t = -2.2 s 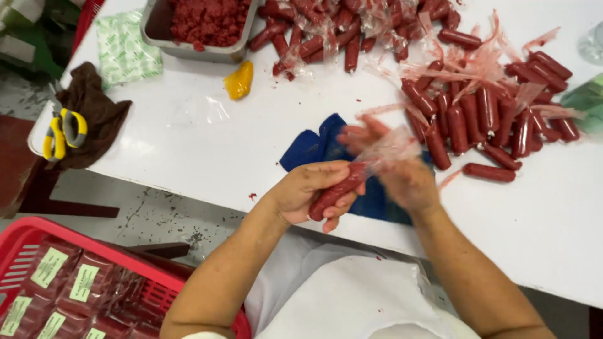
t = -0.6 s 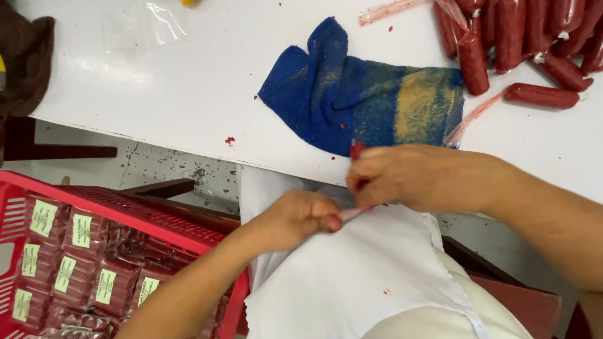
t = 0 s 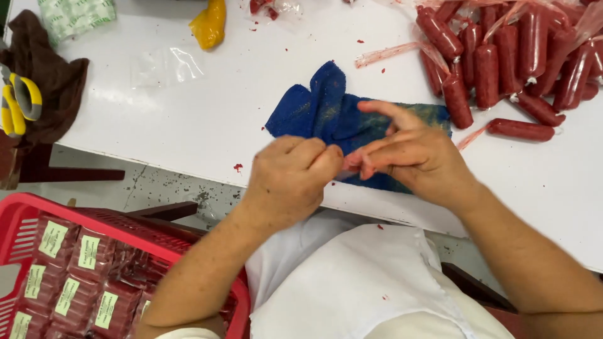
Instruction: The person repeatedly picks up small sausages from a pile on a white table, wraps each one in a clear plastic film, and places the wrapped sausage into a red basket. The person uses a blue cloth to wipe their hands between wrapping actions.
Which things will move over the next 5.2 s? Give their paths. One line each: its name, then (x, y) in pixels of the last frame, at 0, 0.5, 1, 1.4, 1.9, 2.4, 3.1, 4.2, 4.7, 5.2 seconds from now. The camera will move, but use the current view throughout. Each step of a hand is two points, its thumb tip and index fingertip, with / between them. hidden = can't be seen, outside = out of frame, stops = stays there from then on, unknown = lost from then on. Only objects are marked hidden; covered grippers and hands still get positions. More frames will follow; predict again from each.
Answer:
red sausage in clear film: (356, 162) (399, 110) (378, 155) (336, 165) (323, 160) (349, 160) (359, 144) hidden (575, 77) (575, 77)
red sausage in clear film: hidden hidden hidden hidden hidden hidden hidden hidden (320, 68) (281, 132)
left hand: (323, 151)/(329, 163) (374, 100)/(359, 136) (265, 197)/(288, 194) (315, 214)/(320, 226) (345, 181)/(361, 194) (333, 149)/(332, 147) (342, 151)/(336, 147) outside (330, 76)/(330, 86) (300, 141)/(286, 151)
right hand: (372, 163)/(363, 176) (399, 111)/(392, 71) (378, 151)/(371, 165) (324, 210)/(314, 208) (354, 154)/(354, 147) (350, 169)/(343, 169) (345, 156)/(372, 124) (525, 33)/outside (376, 11)/outside (325, 114)/(305, 111)

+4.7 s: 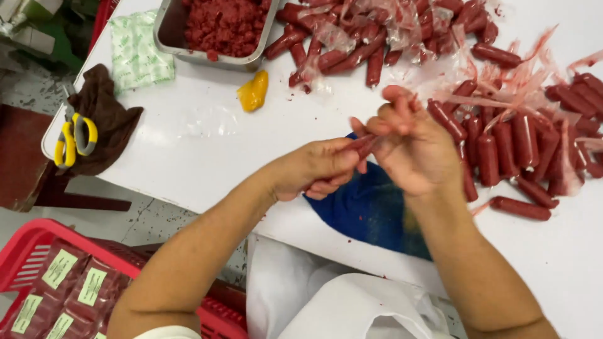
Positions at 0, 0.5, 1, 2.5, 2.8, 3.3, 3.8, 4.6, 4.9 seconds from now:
red sausage in clear film: (351, 153) (332, 188) (309, 211) (352, 211) (342, 258) (353, 200) (351, 217) (459, 98) (467, 67)
left hand: (359, 160)/(357, 166) (330, 211)/(315, 218) (285, 234)/(305, 192) (329, 266)/(338, 277) (323, 216)/(335, 230) (348, 205)/(350, 204) (370, 231)/(353, 220) (340, 64)/(329, 50) (338, 62)/(334, 40)
right hand: (400, 118)/(389, 90) (353, 191)/(335, 186) (323, 169)/(338, 169) (327, 258)/(329, 258) (363, 277)/(359, 278) (358, 210)/(360, 212) (367, 224)/(359, 211) (486, 123)/(481, 104) (367, 233)/(352, 207)

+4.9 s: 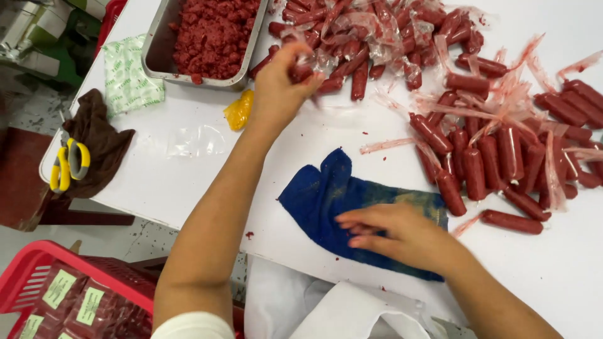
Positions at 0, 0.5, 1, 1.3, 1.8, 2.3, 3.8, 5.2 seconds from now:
red sausage in clear film: (301, 72) (341, 212) (328, 220) (312, 215) (273, 211) (215, 190) (342, 310) (379, 236)
left hand: (321, 80)/(316, 59) (308, 210)/(301, 168) (342, 229)/(334, 230) (323, 224)/(320, 217) (279, 229)/(297, 203) (222, 175)/(237, 177) (330, 280)/(341, 276) (388, 245)/(391, 243)
right hand: (353, 247)/(339, 221) (382, 180)/(364, 192) (344, 226)/(340, 204) (325, 214)/(323, 209) (293, 184)/(305, 185) (215, 89)/(234, 100) (365, 313)/(361, 309) (363, 233)/(364, 216)

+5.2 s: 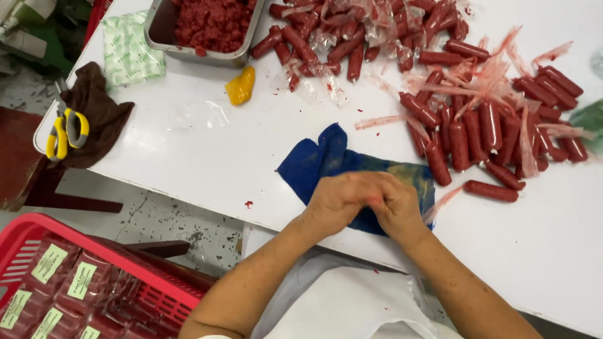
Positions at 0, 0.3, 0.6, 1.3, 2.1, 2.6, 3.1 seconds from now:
red sausage in clear film: (373, 201) (419, 167) (505, 105) (505, 105) hidden hidden hidden
red sausage in clear film: hidden hidden (307, 48) (334, 190) (339, 221) (324, 236) (335, 168)
left hand: (383, 200)/(386, 198) (339, 86)/(349, 97) (309, 58)/(310, 48) (330, 145)/(347, 159) (318, 272)/(317, 277) (339, 215)/(347, 222) (353, 191)/(349, 206)
right hand: (359, 194)/(360, 182) (407, 142)/(399, 144) (434, 142)/(435, 116) (325, 181)/(320, 183) (330, 255)/(331, 266) (352, 211)/(349, 208) (351, 182)/(350, 181)

